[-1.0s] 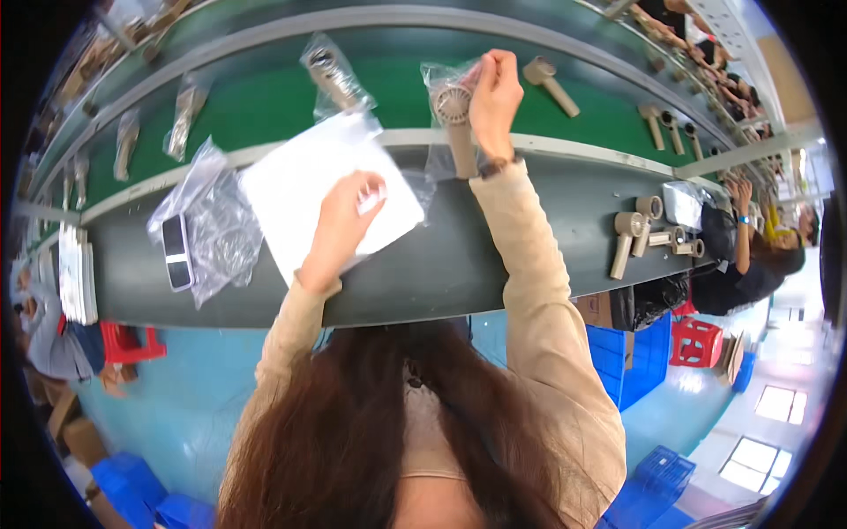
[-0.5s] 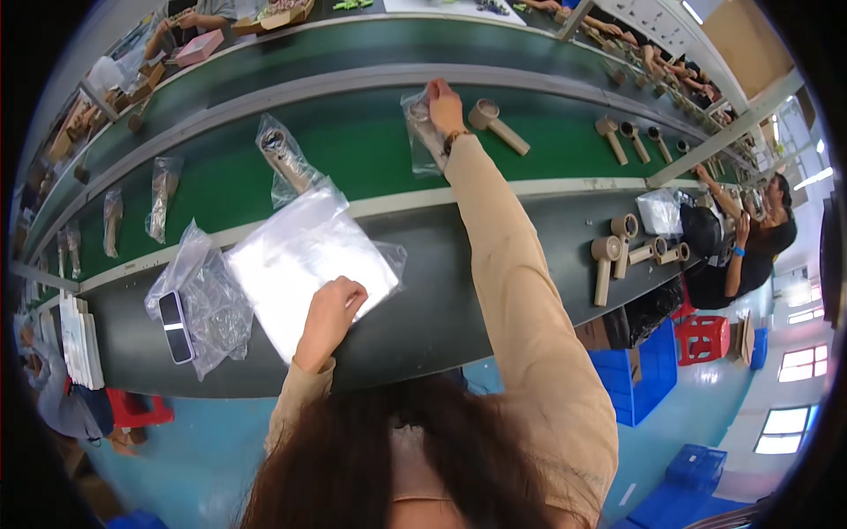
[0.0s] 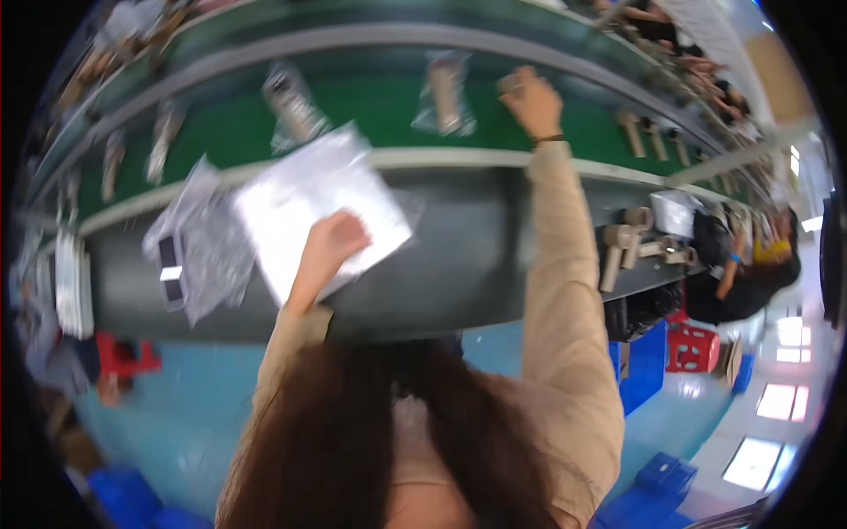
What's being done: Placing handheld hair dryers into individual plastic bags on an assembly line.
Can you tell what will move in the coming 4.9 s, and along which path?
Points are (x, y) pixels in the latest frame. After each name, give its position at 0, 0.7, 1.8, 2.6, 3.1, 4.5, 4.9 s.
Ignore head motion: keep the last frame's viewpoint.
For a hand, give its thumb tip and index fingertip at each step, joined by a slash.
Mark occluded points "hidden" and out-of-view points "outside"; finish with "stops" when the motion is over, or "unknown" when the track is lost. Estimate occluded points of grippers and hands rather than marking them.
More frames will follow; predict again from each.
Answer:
beige hair dryer: (519, 95) (421, 243) (364, 230) (352, 241) (369, 231) (367, 125) (367, 125)
beige hair dryer: (630, 131) (630, 131) (630, 131) (630, 131) (630, 131) (559, 111) (494, 186)
clear plastic bag: hidden (307, 253) (357, 248) (349, 250) (362, 238) (365, 129) (365, 129)
left hand: (364, 241)/(357, 233) (356, 237)/(357, 223) (330, 212)/(325, 205) (329, 185)/(322, 173) (346, 179)/(338, 167) (341, 233)/(341, 230) (345, 237)/(341, 220)
right hand: (502, 95)/(515, 74) (435, 252)/(465, 225) (342, 244)/(352, 198) (375, 219)/(368, 202) (404, 159)/(401, 155) (547, 94)/(564, 86) (526, 184)/(529, 169)

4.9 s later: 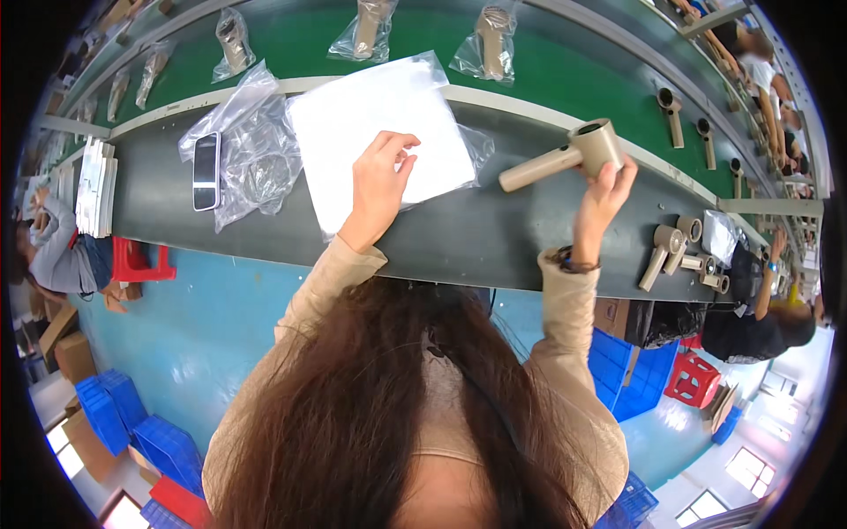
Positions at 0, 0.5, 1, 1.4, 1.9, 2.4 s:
beige hair dryer: (572, 153) (497, 172) (467, 174) (436, 149) (485, 140) (519, 37)
clear plastic bag: (404, 148) (411, 158) (423, 163) (431, 167) (482, 144) (515, 41)
left hand: (413, 162)/(413, 143) (426, 174)/(442, 139) (430, 173)/(469, 141) (411, 139)/(446, 116) (432, 114)/(437, 91) (429, 189)/(433, 180)
right hand: (609, 160)/(613, 147) (508, 199)/(546, 183) (459, 198)/(508, 172) (455, 163)/(460, 125) (501, 90)/(497, 87) (557, 3)/(557, 2)

